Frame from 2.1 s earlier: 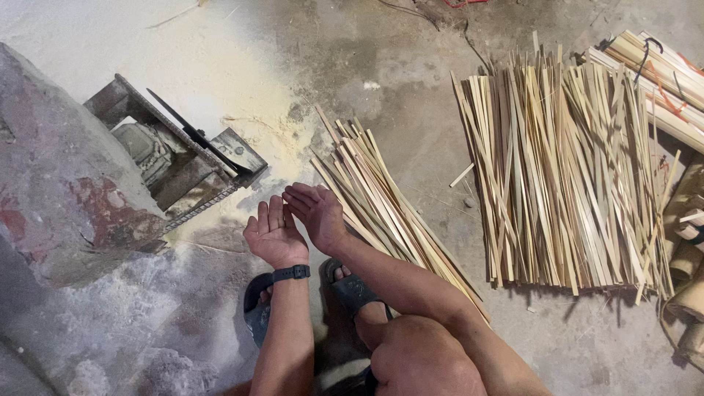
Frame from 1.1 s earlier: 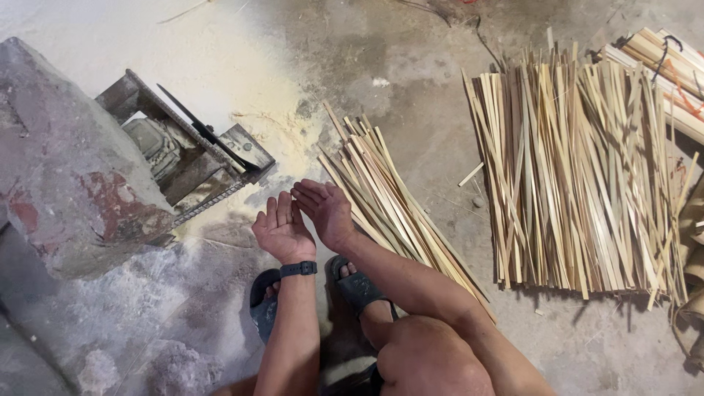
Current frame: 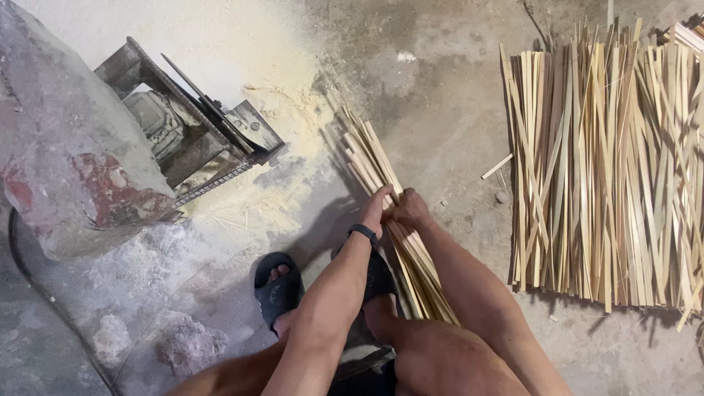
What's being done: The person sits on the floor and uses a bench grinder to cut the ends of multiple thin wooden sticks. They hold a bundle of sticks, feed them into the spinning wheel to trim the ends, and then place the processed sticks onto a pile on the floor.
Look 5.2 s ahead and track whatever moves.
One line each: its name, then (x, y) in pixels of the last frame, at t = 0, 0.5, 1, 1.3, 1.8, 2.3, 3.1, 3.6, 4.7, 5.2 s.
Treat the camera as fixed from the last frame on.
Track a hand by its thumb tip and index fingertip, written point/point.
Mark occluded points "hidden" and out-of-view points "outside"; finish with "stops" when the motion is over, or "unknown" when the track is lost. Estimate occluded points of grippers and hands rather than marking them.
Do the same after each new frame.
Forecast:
bundle of thin wooden sticks: (396, 216) (406, 230) (522, 186) (557, 215) (493, 238) (379, 292) (366, 270) (329, 244) (345, 235) (307, 271)
left hand: (390, 187)/(384, 191) (400, 197)/(399, 202) (583, 37)/outside (618, 84)/outside (553, 45)/outside (340, 111)/(331, 103) (361, 245)/(350, 236) (323, 197)/(324, 194) (301, 174)/(302, 175) (293, 213)/(297, 209)
right hand: (379, 217)/(405, 201) (386, 224)/(395, 208) (438, 135)/(444, 106) (426, 143)/(473, 50) (369, 148)/(400, 74) (364, 217)/(382, 176) (360, 268)/(375, 247) (332, 254)/(348, 224) (381, 255)/(389, 243) (316, 230)/(319, 227)

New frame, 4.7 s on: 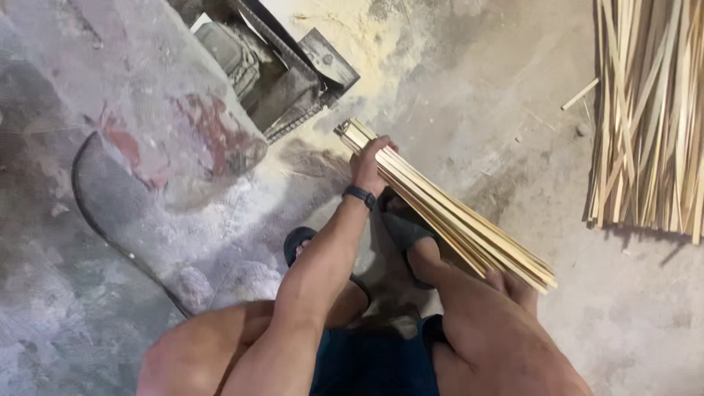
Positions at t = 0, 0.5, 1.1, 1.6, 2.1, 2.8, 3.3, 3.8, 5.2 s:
bundle of thin wooden sticks: (442, 209) (409, 237) (385, 205) (383, 202) (390, 227) (387, 204) stops
thin wooden stick: hidden (444, 231) (404, 181) (404, 183) (449, 203) (449, 203) (449, 203) (449, 203) hidden
left hand: (384, 135)/(383, 136) (379, 179)/(382, 174) (353, 150)/(358, 146) (349, 142)/(356, 142) (355, 157)/(358, 148) (354, 147)/(352, 145) stops
right hand: (471, 229)/(479, 217) (406, 200)/(407, 196) (366, 140)/(365, 132) (355, 132)/(354, 125) (379, 180)/(381, 173) (373, 153)/(373, 149) (357, 134)/(357, 130) (370, 146)/(370, 138) (354, 135)/(352, 126)

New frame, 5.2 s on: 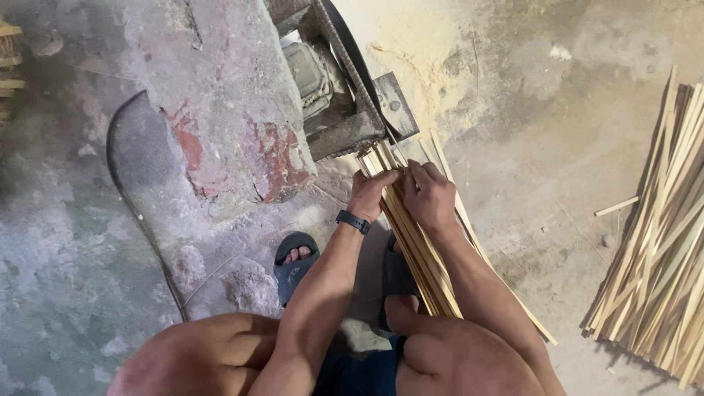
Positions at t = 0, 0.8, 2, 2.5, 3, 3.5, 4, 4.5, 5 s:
right hand: (409, 170)/(408, 162) (423, 200)/(427, 190) (405, 161)/(406, 151) (425, 192)/(424, 182) (409, 168)/(406, 160) (426, 186)/(421, 169) (422, 182)/(418, 164) (419, 181)/(419, 169) (429, 186)/(428, 172)

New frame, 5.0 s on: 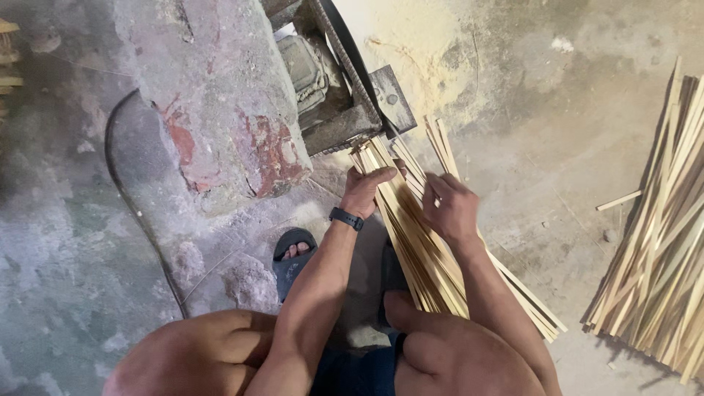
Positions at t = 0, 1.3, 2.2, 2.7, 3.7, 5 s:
right hand: (426, 181)/(424, 167) (424, 204)/(423, 200) (418, 185)/(417, 175) (400, 153)/(404, 163) (418, 179)/(418, 168) (411, 164)/(409, 155)

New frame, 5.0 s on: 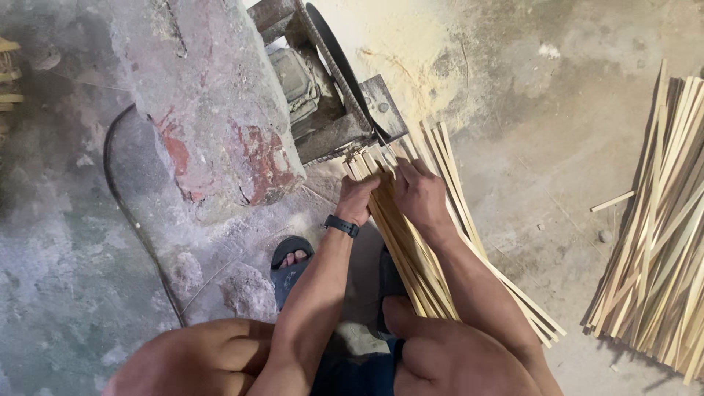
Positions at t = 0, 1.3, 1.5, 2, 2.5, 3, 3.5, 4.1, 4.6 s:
right hand: (402, 170)/(400, 161) (403, 214)/(407, 204) (417, 202)/(419, 195) (393, 162)/(393, 159) (415, 198)/(414, 187) (408, 186)/(408, 177) (391, 160)/(391, 160) (409, 209)/(415, 196) (415, 203)/(420, 189)

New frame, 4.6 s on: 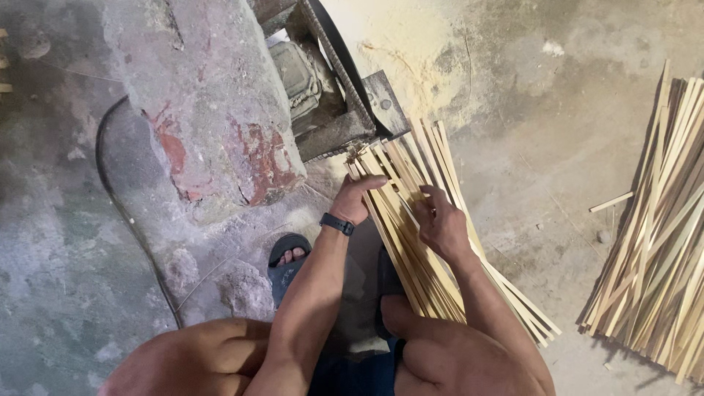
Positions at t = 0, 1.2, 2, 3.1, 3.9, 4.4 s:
left hand: (381, 179)/(382, 173) (386, 179)/(387, 171) (384, 175)/(385, 172) (390, 171)/(390, 168) (387, 177)/(384, 175) (395, 172)/(384, 167)
right hand: (417, 204)/(422, 189) (415, 200)/(415, 193) (401, 168)/(403, 165) (408, 175)/(409, 163) (408, 173)/(404, 170) (421, 183)/(421, 174)

